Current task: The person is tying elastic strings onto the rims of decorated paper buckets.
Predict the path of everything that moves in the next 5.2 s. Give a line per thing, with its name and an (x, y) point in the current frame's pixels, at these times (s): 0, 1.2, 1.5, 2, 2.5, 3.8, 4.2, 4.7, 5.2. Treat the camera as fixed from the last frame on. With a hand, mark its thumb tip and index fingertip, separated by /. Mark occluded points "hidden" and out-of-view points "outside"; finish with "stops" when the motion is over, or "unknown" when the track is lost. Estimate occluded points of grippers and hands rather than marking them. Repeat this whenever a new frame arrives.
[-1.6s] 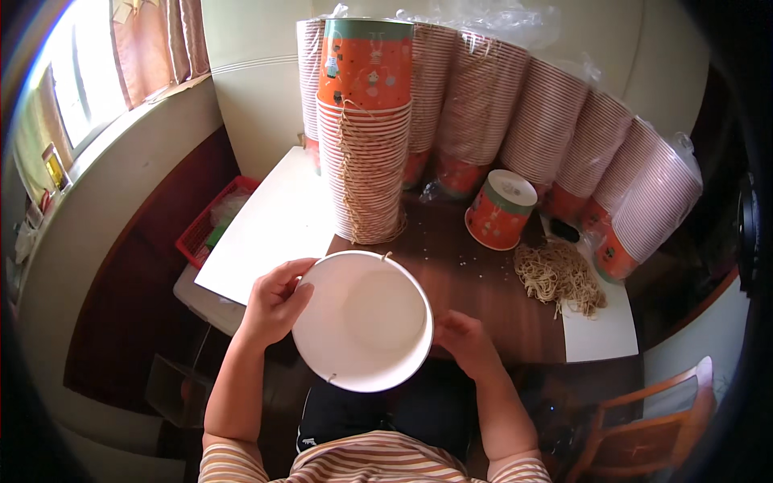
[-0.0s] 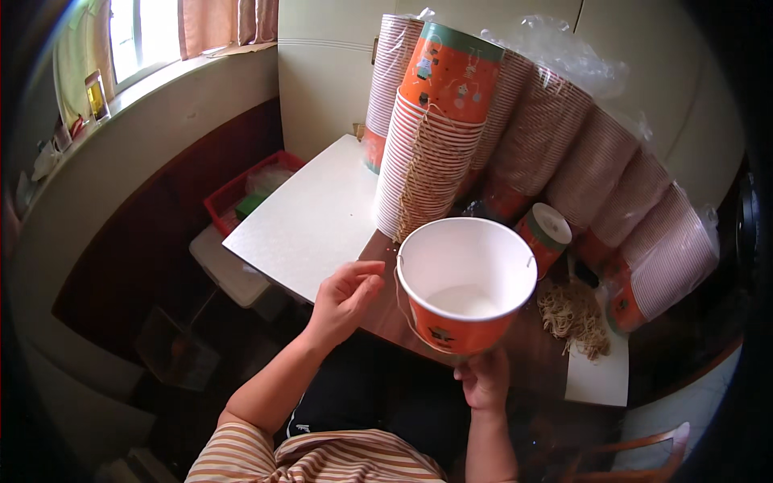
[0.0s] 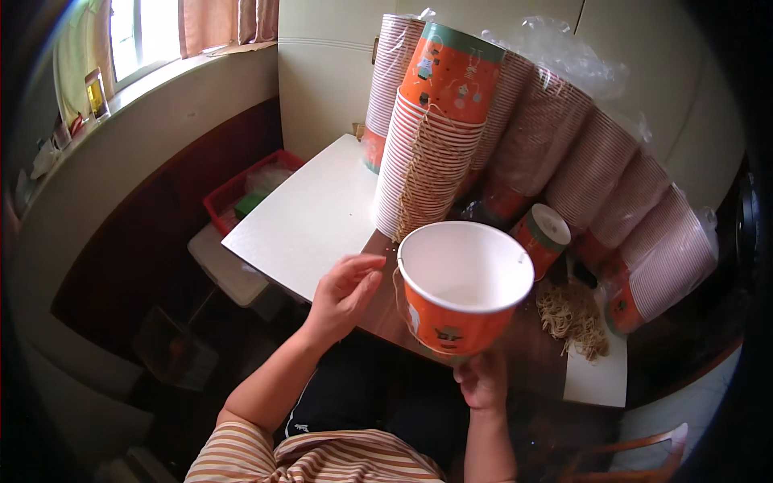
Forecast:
orange decorated paper bucket: (464, 287) (441, 315) (441, 314) (437, 297) (442, 295) (520, 38) (460, 58) (462, 58) (457, 69)
left hand: (377, 276)/(382, 261) (408, 298)/(416, 290) (408, 299)/(417, 292) (401, 294)/(411, 275) (437, 290)/(428, 290) (374, 288)/(377, 284) stops
right hand: (474, 357)/(475, 336) (473, 357)/(458, 343) (471, 355)/(457, 341) (454, 357)/(461, 352) (443, 352)/(451, 348) (583, 68)/(584, 59) (507, 37)/(504, 29) (494, 26)/(500, 26) (478, 33)/(485, 31)

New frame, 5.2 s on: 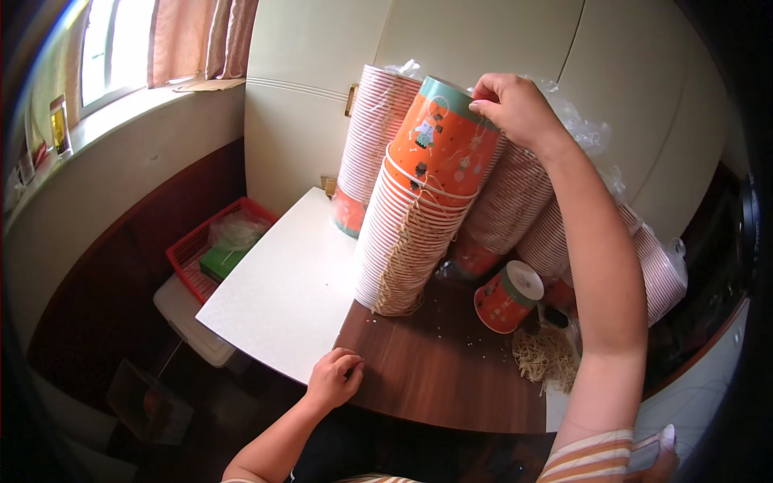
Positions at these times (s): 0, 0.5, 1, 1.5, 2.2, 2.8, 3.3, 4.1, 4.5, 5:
orange decorated paper bucket: (507, 297) (507, 297) (507, 297) (507, 297) (507, 297) (506, 301) (453, 341) (436, 355) (454, 361) (446, 379)
left hand: (360, 365)/(361, 361) (361, 366)/(360, 362) (361, 366)/(360, 362) (360, 365)/(359, 362) (358, 366)/(356, 364) (359, 363)/(355, 361) (417, 348)/(408, 333) (404, 325)/(403, 323) (424, 331)/(427, 327) (429, 338)/(430, 335)
right hand: (474, 105)/(480, 101) (469, 110)/(473, 105) (468, 111)/(473, 106) (470, 111)/(473, 108) (506, 232)/(510, 219) (535, 329)/(535, 325) (471, 373)/(463, 368) (504, 328)/(494, 345) (516, 345)/(504, 348) (493, 363)/(486, 350)

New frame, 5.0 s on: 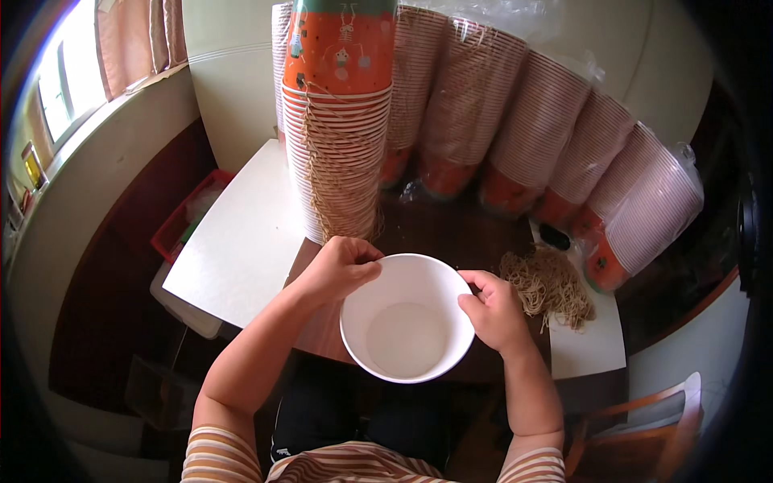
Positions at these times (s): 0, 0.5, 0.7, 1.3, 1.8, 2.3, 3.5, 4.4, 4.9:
beige elastic string: hidden hidden hidden hidden hidden (569, 240) (452, 393) (456, 390) (416, 396)
left hand: (377, 268)/(382, 265) (387, 268)/(386, 267) (396, 268)/(385, 263) (374, 258)/(372, 256) (334, 271)/(334, 269) (342, 288)/(340, 287) (383, 401)/(406, 385) (397, 422)/(394, 426) (387, 381)/(404, 396)
right hand: (462, 295)/(454, 278) (467, 297)/(458, 280) (466, 296)/(457, 280) (524, 272)/(524, 270) (516, 264)/(516, 259) (576, 195)/(571, 198) (451, 406)/(447, 402) (391, 440)/(382, 394) (418, 396)/(420, 392)

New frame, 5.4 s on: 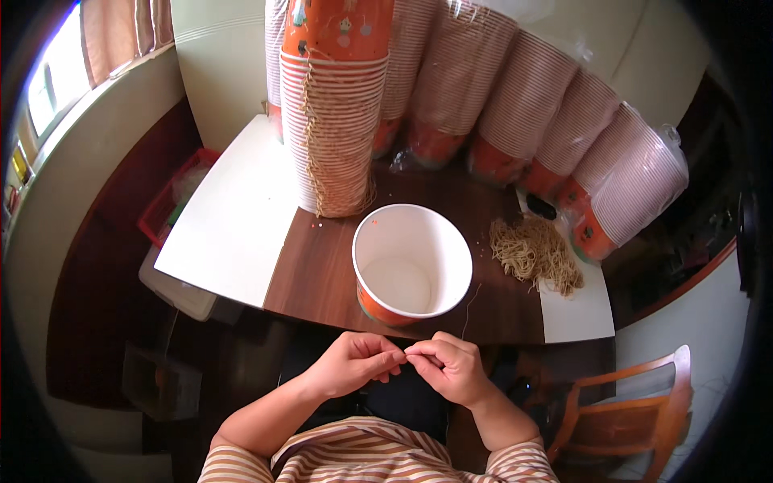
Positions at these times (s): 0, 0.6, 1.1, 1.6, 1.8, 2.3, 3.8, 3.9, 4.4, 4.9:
orange decorated paper bucket: (409, 264) (409, 264) (409, 264) (409, 264) (409, 264) (406, 272) (407, 272) (405, 272) (395, 248) (393, 251)
beige elastic string: (457, 339) (464, 344) (459, 349) (447, 304) (457, 302) (385, 228) (414, 244) (402, 251) (391, 295) (360, 312)
left hand: (397, 352)/(403, 360) (398, 367)/(395, 364) (396, 381)/(397, 374) (381, 298)/(385, 287) (349, 227)/(353, 220) (359, 225)/(362, 219) (344, 234)/(354, 236) (342, 233)/(351, 235) (331, 263)/(340, 263) (350, 321)/(359, 324)
right hand: (411, 357)/(412, 350) (409, 364)/(411, 359) (411, 378)/(412, 369) (413, 301)/(416, 290) (398, 235)/(401, 234) (387, 225)/(391, 228) (416, 255)/(414, 233) (418, 279)/(413, 258) (394, 332)/(388, 306) (361, 347)/(356, 339)

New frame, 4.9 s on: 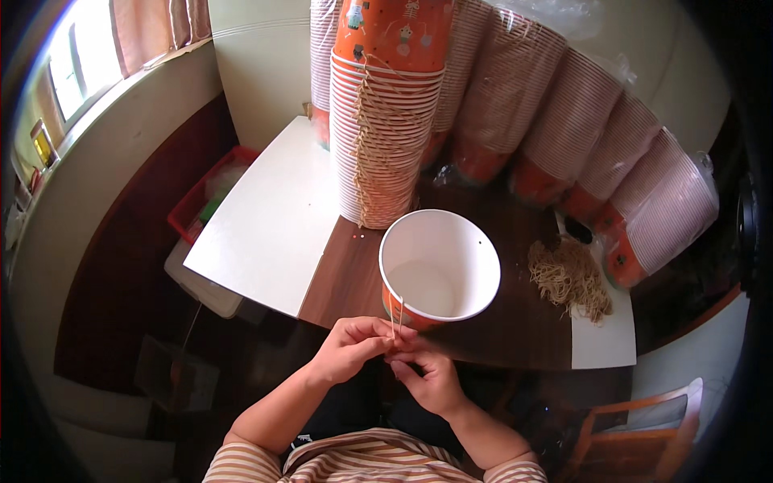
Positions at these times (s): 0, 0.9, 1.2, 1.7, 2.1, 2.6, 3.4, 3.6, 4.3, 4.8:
orange decorated paper bucket: (436, 269) (430, 273) (422, 269) (401, 255) stops
beige elastic string: (397, 330) (395, 331) (387, 326) (386, 325) (386, 327) (387, 326) (381, 324) stops
left hand: (387, 339)/(396, 342) (379, 336)/(393, 317) (382, 331)/(382, 319) (378, 331)/(380, 336) (380, 334)/(383, 335) (379, 341)/(379, 330) (369, 333)/(372, 329) (365, 331)/(369, 326) (379, 326)/(378, 324) (375, 332)/(373, 327)
right hand: (394, 364)/(390, 356) (396, 353)/(398, 348) (405, 338)/(406, 332) (390, 323)/(384, 317) (392, 332)/(385, 332) (397, 328)/(385, 327) (397, 323)/(392, 321) (404, 317)/(401, 314) (404, 319)/(404, 317) (399, 327)/(393, 315)

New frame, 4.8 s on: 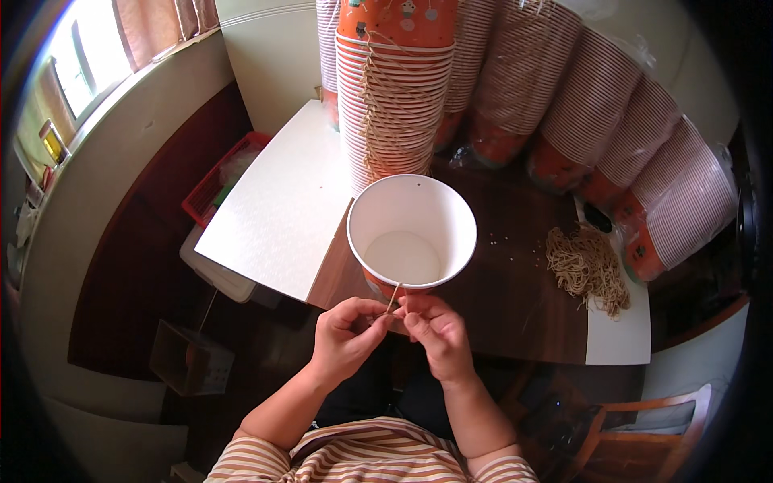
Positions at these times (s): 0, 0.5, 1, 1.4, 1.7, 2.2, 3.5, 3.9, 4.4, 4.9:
orange decorated paper bucket: (411, 235) (411, 235) (411, 235) (413, 235) (427, 238) (428, 227) (431, 212) (436, 216) stops
beige elastic string: (390, 309) (393, 310) (395, 311) (387, 319) (393, 315) (397, 316) (407, 319) (439, 334) (456, 332) (433, 335)
left hand: (386, 317)/(384, 312) (384, 319)/(386, 314) (387, 322)/(389, 323) (381, 331)/(383, 330) (385, 333)/(384, 335) (391, 337)/(387, 342) (365, 370)/(384, 371) (360, 361)/(384, 383) (378, 379)/(384, 385) (388, 371)/(391, 377)
right hand: (410, 313)/(405, 300) (402, 312)/(399, 311) (408, 302)/(409, 299) (388, 327)/(390, 324) (390, 319)/(390, 318) (406, 279)/(400, 279) (451, 300)/(467, 285) (394, 383)/(398, 375) (440, 359)/(447, 360) (386, 389)/(379, 355)

